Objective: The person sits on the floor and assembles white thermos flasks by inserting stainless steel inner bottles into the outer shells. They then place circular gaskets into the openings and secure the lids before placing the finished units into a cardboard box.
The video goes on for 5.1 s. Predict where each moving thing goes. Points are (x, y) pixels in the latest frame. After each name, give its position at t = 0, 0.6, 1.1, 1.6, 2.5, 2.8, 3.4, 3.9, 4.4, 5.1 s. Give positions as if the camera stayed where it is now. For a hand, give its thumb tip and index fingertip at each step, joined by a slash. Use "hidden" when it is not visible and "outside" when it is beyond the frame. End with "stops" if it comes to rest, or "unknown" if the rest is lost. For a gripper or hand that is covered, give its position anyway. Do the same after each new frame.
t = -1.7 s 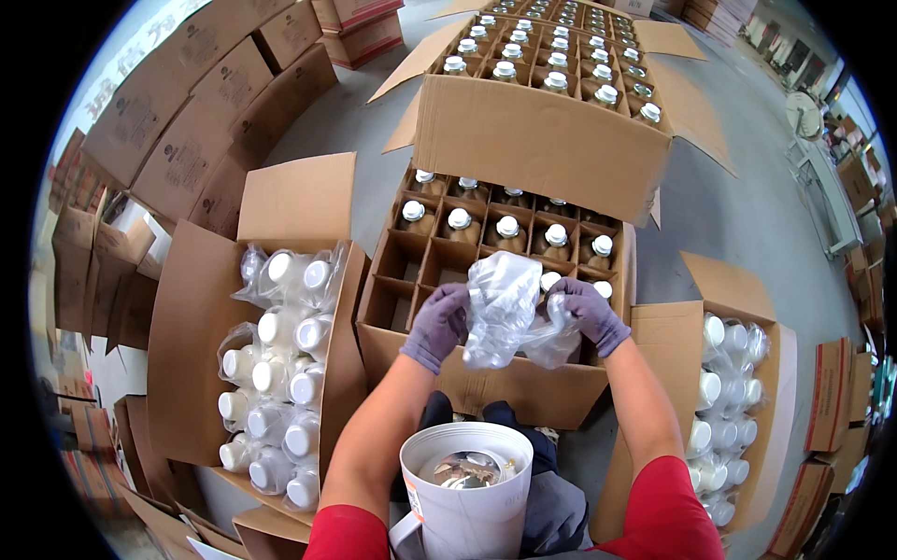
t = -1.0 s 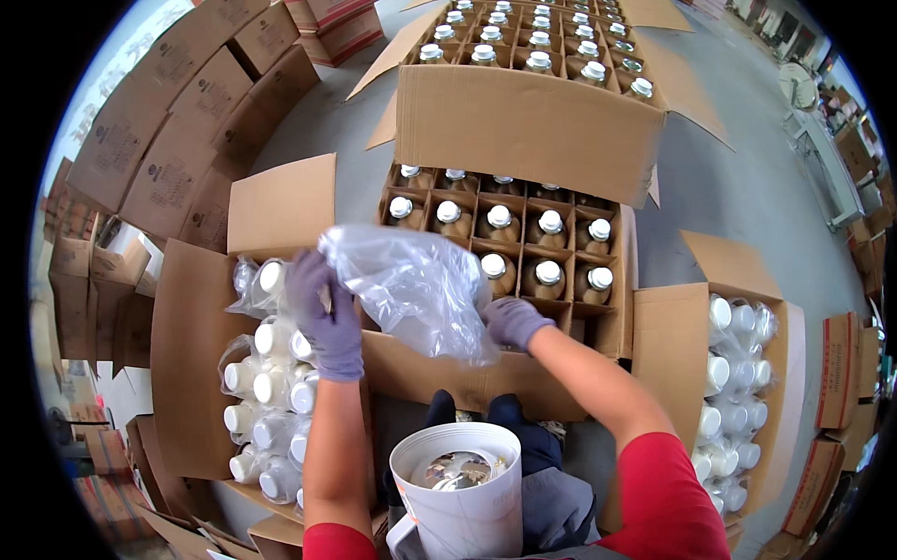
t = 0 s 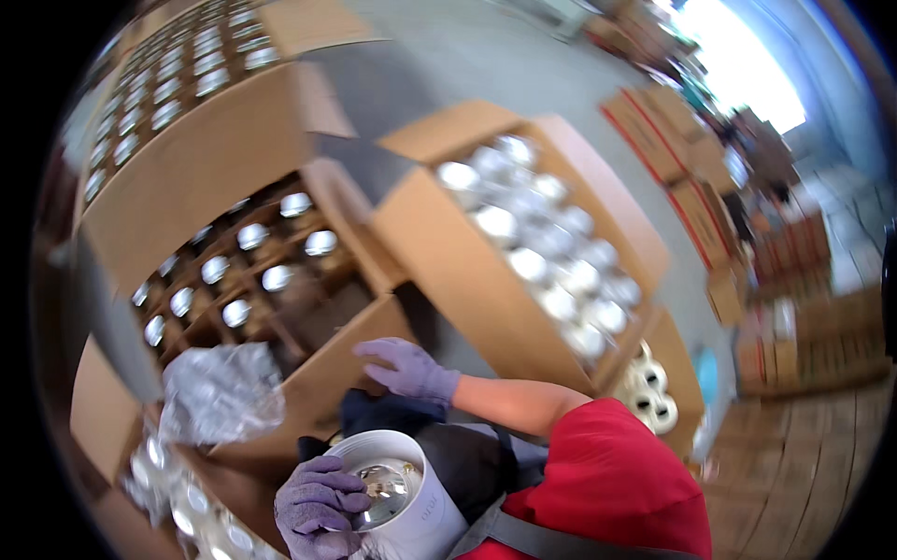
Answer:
gray-white thermos shell with handle: (397, 504) (506, 459) (504, 375) (516, 387) (465, 533) (465, 533) (465, 533) (473, 503) (485, 496) (491, 508)
gray threaded base ring with black center: hidden hidden outside outside outside (608, 532) (588, 463) (538, 464) (546, 471) (548, 489)
left hand: (368, 530)/(352, 529) outside (486, 548)/(482, 551) outside outside/(582, 545) (588, 539)/(567, 495) (554, 512)/(600, 490) (450, 516)/(428, 502) (469, 522)/(442, 498) (464, 522)/(444, 497)
right hand: (373, 370)/(363, 350) (626, 453)/(576, 427) (584, 387)/(552, 354) (603, 413)/(573, 386) outside/(660, 550) (595, 559)/(705, 484) (650, 438)/(540, 412) (564, 492)/(502, 415) (577, 501)/(519, 444) (590, 509)/(519, 486)

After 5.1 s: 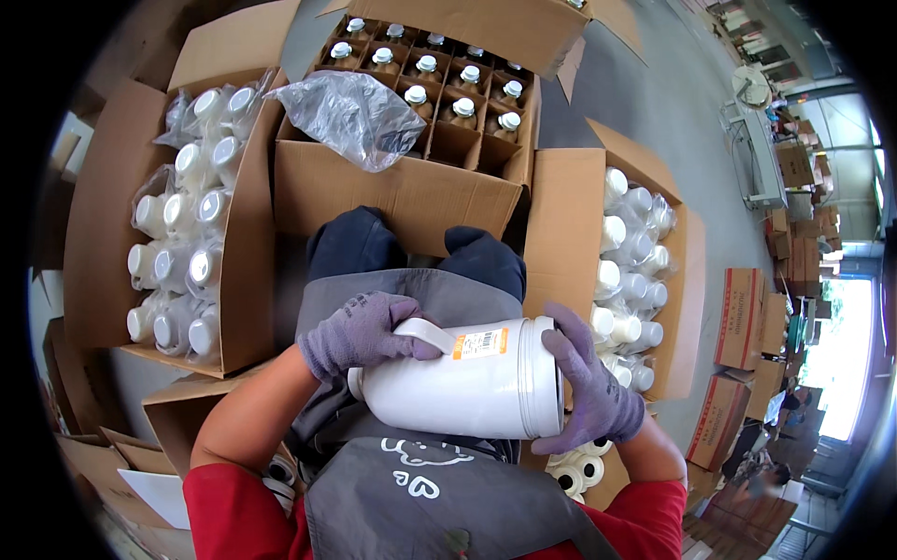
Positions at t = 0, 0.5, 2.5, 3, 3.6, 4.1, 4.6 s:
gray-white thermos shell with handle: (451, 379) (419, 420) (447, 378) (422, 369) (433, 339) (415, 272) (401, 233)
gray threaded base ring with black center: (544, 377) (496, 447) (501, 327) (504, 337) (502, 308) (452, 224) (423, 182)
left hand: (429, 359)/(431, 331) (427, 355)/(425, 340) (393, 408)/(385, 396) (364, 364)/(385, 340) (373, 341)/(391, 310) (348, 291)/(353, 264) (343, 256)/(342, 239)
right hand: (535, 450)/(544, 335) (495, 488)/(473, 489) (482, 338)/(470, 290) (511, 364)/(497, 332) (491, 305)/(496, 302) (405, 167)/(402, 165) (411, 152)/(416, 144)

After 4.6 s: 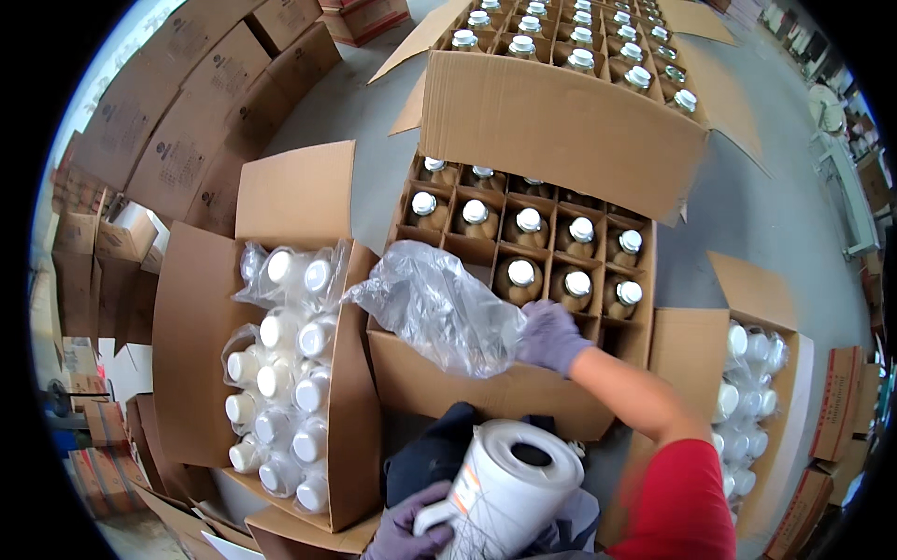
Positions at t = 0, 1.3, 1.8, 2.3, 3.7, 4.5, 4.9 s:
gray-white thermos shell with handle: (505, 500) (406, 543) (423, 537) (532, 533) (511, 557) (718, 544) (701, 547)
clear plastic bag: (437, 308) (437, 308) (437, 308) (440, 304) (514, 531) (728, 551) (709, 551)
gray threaded base ring with black center: (530, 454) (329, 491) (369, 469) (567, 474) hidden hidden hidden
gray-white cup lid: hidden outside outside hidden hidden (718, 539) outside
cream thermos shell with handle: (762, 403) (762, 403) (762, 403) (762, 403) (762, 403) (762, 403) (744, 391)
clear plastic bag: (765, 403) (765, 403) (765, 403) (765, 403) (765, 403) (765, 403) (747, 390)
cream cup lid: (769, 402) (769, 402) (769, 402) (769, 402) (769, 402) (769, 402) (752, 389)
left hand: (449, 525)/(447, 496) outside/(418, 546) (401, 557)/(407, 535) (447, 530)/(455, 516) outside/(434, 556) (678, 512)/(693, 490) (754, 374)/(759, 373)
right hand: (520, 346)/(525, 328) outside/(508, 550) (520, 554)/(511, 536) (516, 336)/(515, 329) outside outside (716, 541)/(722, 534)

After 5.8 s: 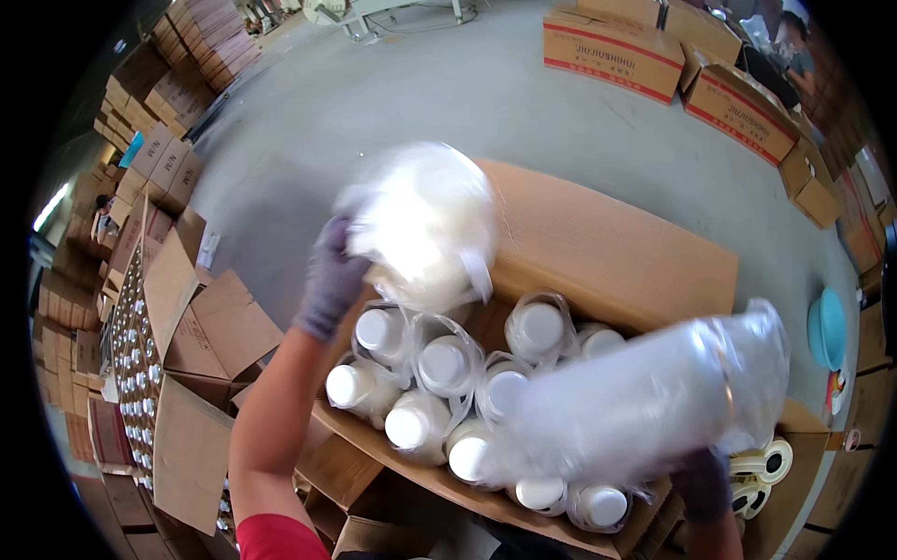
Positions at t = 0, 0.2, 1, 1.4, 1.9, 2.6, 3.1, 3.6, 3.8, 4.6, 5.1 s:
gray-white thermos shell with handle: (617, 403) (547, 288) (471, 327) stops
clear plastic bag: (634, 398) (557, 283) (472, 324) stops
gray-white cup lid: (750, 371) (628, 259) (472, 310) stops
cream thermos shell with handle: (428, 245) (297, 253) outside outside outside outside outside outside outside outside outside
clear plastic bag: (423, 231) (283, 246) outside outside (295, 526) (302, 543) stops
cream cup lid: (425, 196) (236, 210) outside hidden hidden hidden outside (318, 540) (310, 548) stops
silver inner bottle: (277, 541) (277, 541) (277, 541) (277, 541) (277, 541) (277, 541) (277, 541) (277, 541) (277, 541) (282, 533) outside
left hand: (371, 252)/(371, 223) (271, 295)/(259, 274) outside outside unknown
right hand: (663, 446)/(657, 428) (581, 349)/(588, 323) outside/(311, 541) unknown

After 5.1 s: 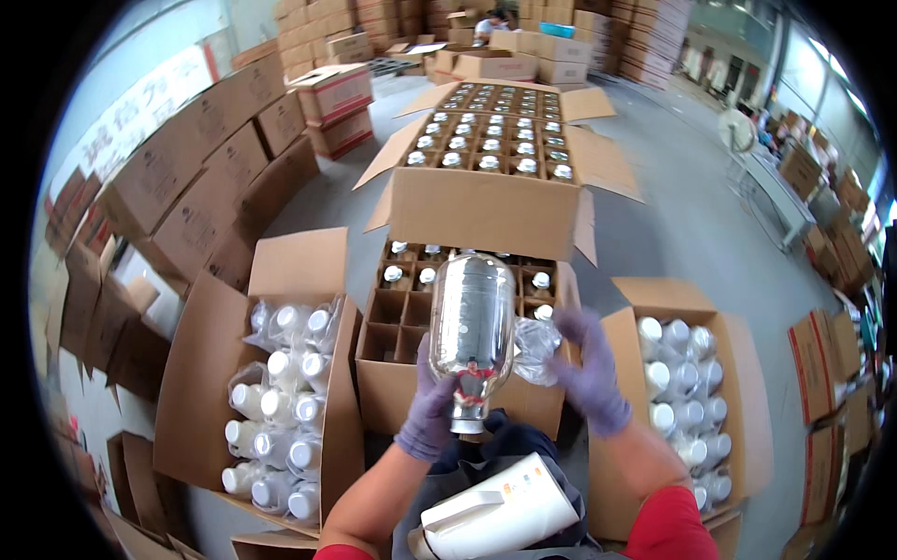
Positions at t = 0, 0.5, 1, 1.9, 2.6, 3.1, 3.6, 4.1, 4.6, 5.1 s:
cream thermos shell with handle: (498, 511) (498, 511) (508, 525) (555, 528) (505, 537) (522, 534) (492, 537) (492, 538) (461, 539) (475, 541)
silver inner bottle: (472, 333) (577, 403) (597, 472) hidden hidden hidden hidden (561, 557) (567, 556) (571, 559)
cream threaded base ring with black center: hidden hidden hidden hidden hidden hidden hidden hidden outside (694, 544)
left hand: (452, 372)/(452, 333) (443, 375)/(509, 356) outside/(460, 509) (523, 545)/(533, 503) (472, 550)/(502, 527) outside/(462, 521) outside/(396, 544) outside/(524, 546) outside/(554, 536) outside/(706, 506)
right hand: (537, 368)/(550, 318) (659, 408)/(646, 341) (632, 474)/(629, 434) (603, 515)/(594, 489) (546, 545)/(537, 514) (554, 544)/(534, 519) (607, 543)/(613, 530) outside outside outside

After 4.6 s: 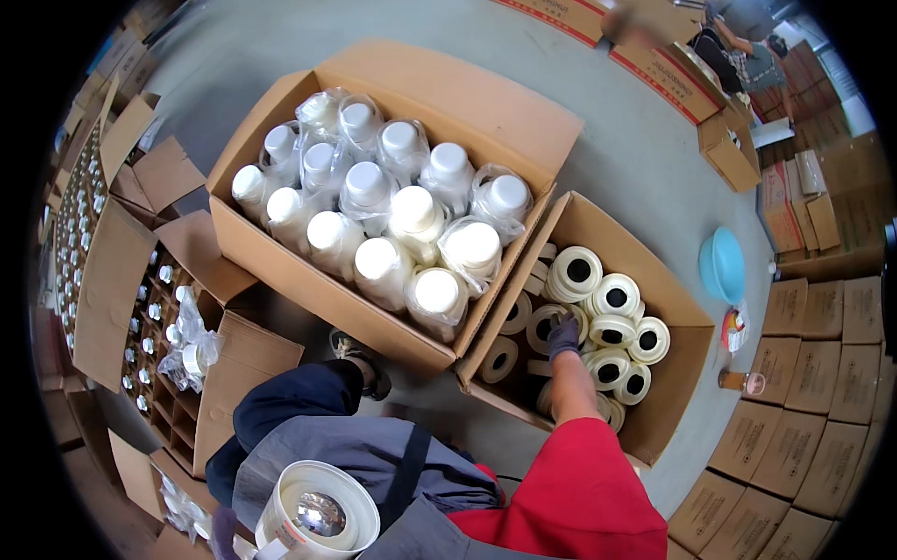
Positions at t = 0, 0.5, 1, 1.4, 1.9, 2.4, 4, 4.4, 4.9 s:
cream thermos shell with handle: (311, 525) (335, 504) (335, 504) (335, 504) (335, 504) (335, 504) (346, 483) (329, 488) (355, 487)
silver inner bottle: (320, 514) (309, 526) (298, 538) (298, 538) (298, 538) hidden hidden hidden hidden
cream threaded base ring with black center: (552, 329) (441, 387) (224, 514) (214, 512) (230, 498) (274, 506) (272, 544) (271, 513) (308, 541)
left hand: outside/(261, 528) (366, 509)/(288, 409) (207, 492)/(176, 455) (220, 541)/(173, 489) (243, 533)/(188, 498) (280, 539)/(264, 526) (294, 553)/(289, 541) (299, 553)/(285, 538) (319, 552)/(307, 547)
right hand: (551, 337)/(552, 321) (509, 432)/(506, 426) outside/(171, 452) outside/(161, 409) (254, 544)/(201, 384) (282, 518)/(236, 424) outside/(252, 524) (326, 548)/(243, 497) (312, 543)/(252, 513)

